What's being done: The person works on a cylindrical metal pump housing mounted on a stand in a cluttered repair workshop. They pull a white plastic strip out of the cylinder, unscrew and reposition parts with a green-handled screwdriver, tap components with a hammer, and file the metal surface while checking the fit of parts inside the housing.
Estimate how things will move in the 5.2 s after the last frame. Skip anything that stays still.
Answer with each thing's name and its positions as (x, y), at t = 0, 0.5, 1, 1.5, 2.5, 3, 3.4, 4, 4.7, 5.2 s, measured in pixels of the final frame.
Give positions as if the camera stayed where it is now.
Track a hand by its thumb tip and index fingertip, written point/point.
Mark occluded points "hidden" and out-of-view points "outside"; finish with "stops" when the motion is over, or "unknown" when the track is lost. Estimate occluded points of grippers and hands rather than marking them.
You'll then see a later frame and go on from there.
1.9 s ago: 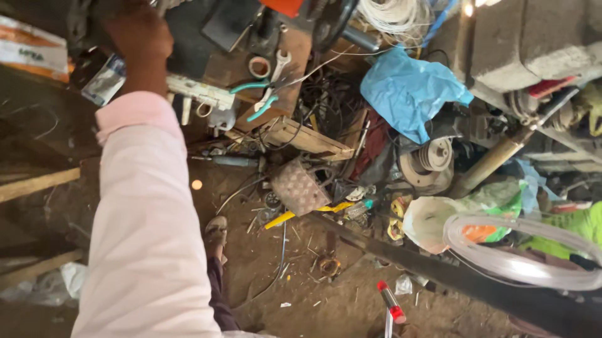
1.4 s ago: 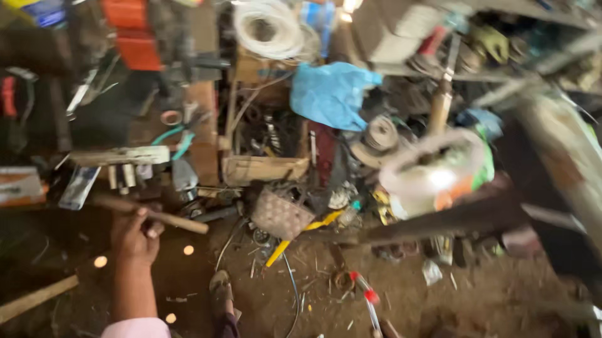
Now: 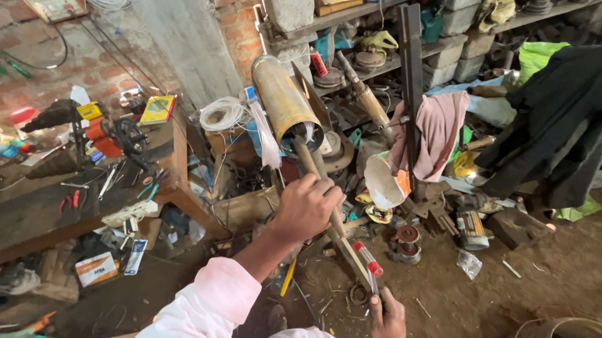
red-tipped mallet: (370, 266) (378, 303) (375, 283) (363, 264) (353, 250) (349, 254) (345, 238) (354, 266) (336, 232) (343, 236)
wooden-handled hammer: (318, 183) (324, 195) (326, 192) (320, 179) (319, 179) (316, 176) stops
left hand: (342, 200)/(332, 200) (345, 194)/(334, 195) (344, 192)/(334, 193) (343, 191)/(334, 190) (336, 193)/(332, 186) (336, 187)/(327, 185) (335, 183)/(325, 183) (331, 184)/(323, 184) (330, 181)/(324, 180) (332, 179)/(325, 177)
right hand: (374, 294)/(375, 298) (369, 299)/(372, 282) (368, 288)/(367, 281) (370, 281)/(370, 274) (367, 280)/(367, 278) (365, 278)/(366, 275) (362, 274)/(363, 267) (360, 269)/(366, 269) (358, 263)/(366, 263) (358, 261)/(362, 260)

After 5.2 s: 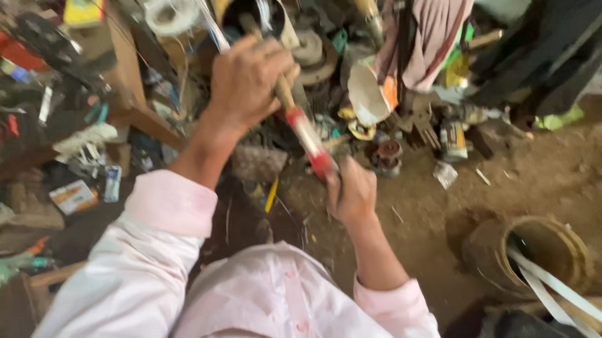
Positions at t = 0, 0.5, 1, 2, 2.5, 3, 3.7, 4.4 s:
red-tipped mallet: (312, 145) (382, 181) (213, 94) hidden hidden hidden hidden hidden
wooden-handled hammer: (270, 64) (274, 160) (211, 178) (61, 112) hidden hidden hidden hidden
left hand: (295, 72)/(285, 68) (295, 177)/(283, 168) (212, 186)/(204, 168) (65, 105)/(61, 98) (72, 121)/(67, 112) (219, 124)/(213, 92) (254, 39)/outside (251, 19)/outside
right hand: (328, 171)/(332, 170) (343, 198)/(334, 186) (183, 142)/(179, 140) (273, 187)/(280, 185) (264, 189)/(269, 187) (299, 180)/(304, 178) (328, 124)/(332, 130) (317, 47)/(331, 59)

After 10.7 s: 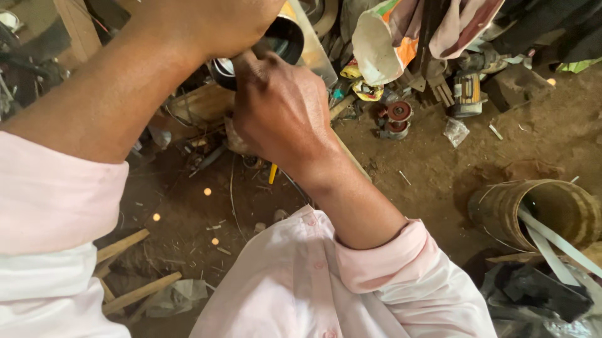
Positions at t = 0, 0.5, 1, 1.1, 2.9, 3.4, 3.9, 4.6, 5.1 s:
small dark-handled screwdriver: hidden hidden hidden hidden hidden hidden hidden (162, 330) (146, 316)
right hand: (248, 89)/(244, 67) (242, 72)/(242, 73) (284, 67)/(296, 48) (294, 52)/(296, 40) unknown

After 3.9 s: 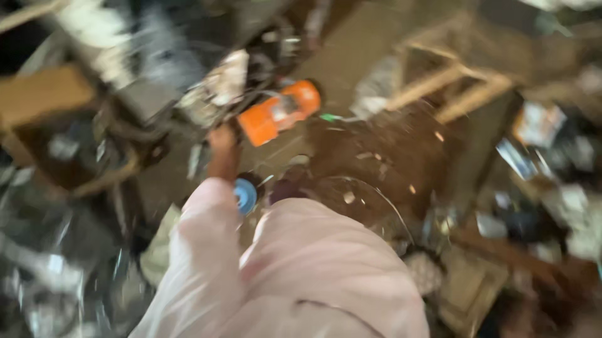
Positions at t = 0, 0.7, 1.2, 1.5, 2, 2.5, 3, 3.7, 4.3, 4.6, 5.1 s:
small dark-handled screwdriver: hidden (422, 232) (452, 265) (443, 305) (422, 298) (429, 321) (437, 336) outside outside outside outside
left hand: (229, 113)/(232, 113) (407, 227)/(417, 230) (432, 251)/(438, 254) (427, 284)/(432, 289) (419, 302)/(433, 305) (419, 317)/(427, 318) (434, 329)/(431, 328) outside outside outside outside

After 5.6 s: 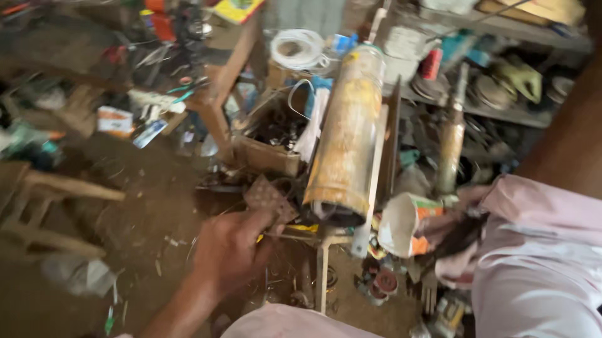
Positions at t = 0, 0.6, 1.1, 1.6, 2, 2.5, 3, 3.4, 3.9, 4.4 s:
long green-handled screwdriver: (475, 21) outside outside (301, 301) (302, 294) (288, 294) (295, 299) (292, 300) (353, 274) (349, 246)
small dark-handled screwdriver: (331, 254) (295, 309) (202, 307) (180, 310) (180, 313) (187, 310) (176, 313) (181, 318) (196, 325) (193, 332)
left hand: (282, 229)/(276, 218) (297, 313)/(294, 300) (205, 312)/(206, 305) (185, 315)/(181, 306) (185, 317)/(182, 309) (192, 314)/(190, 307) (181, 316)/(178, 311) (187, 320)/(185, 315) (206, 327)/(201, 321) (199, 333)/(195, 324)
right hand: (562, 0)/(550, 0) outside outside outside/(300, 331) outside/(298, 326) (263, 303)/(282, 290) (269, 308)/(287, 297) outside/(296, 324) outside/(376, 316) (388, 317)/(372, 277)

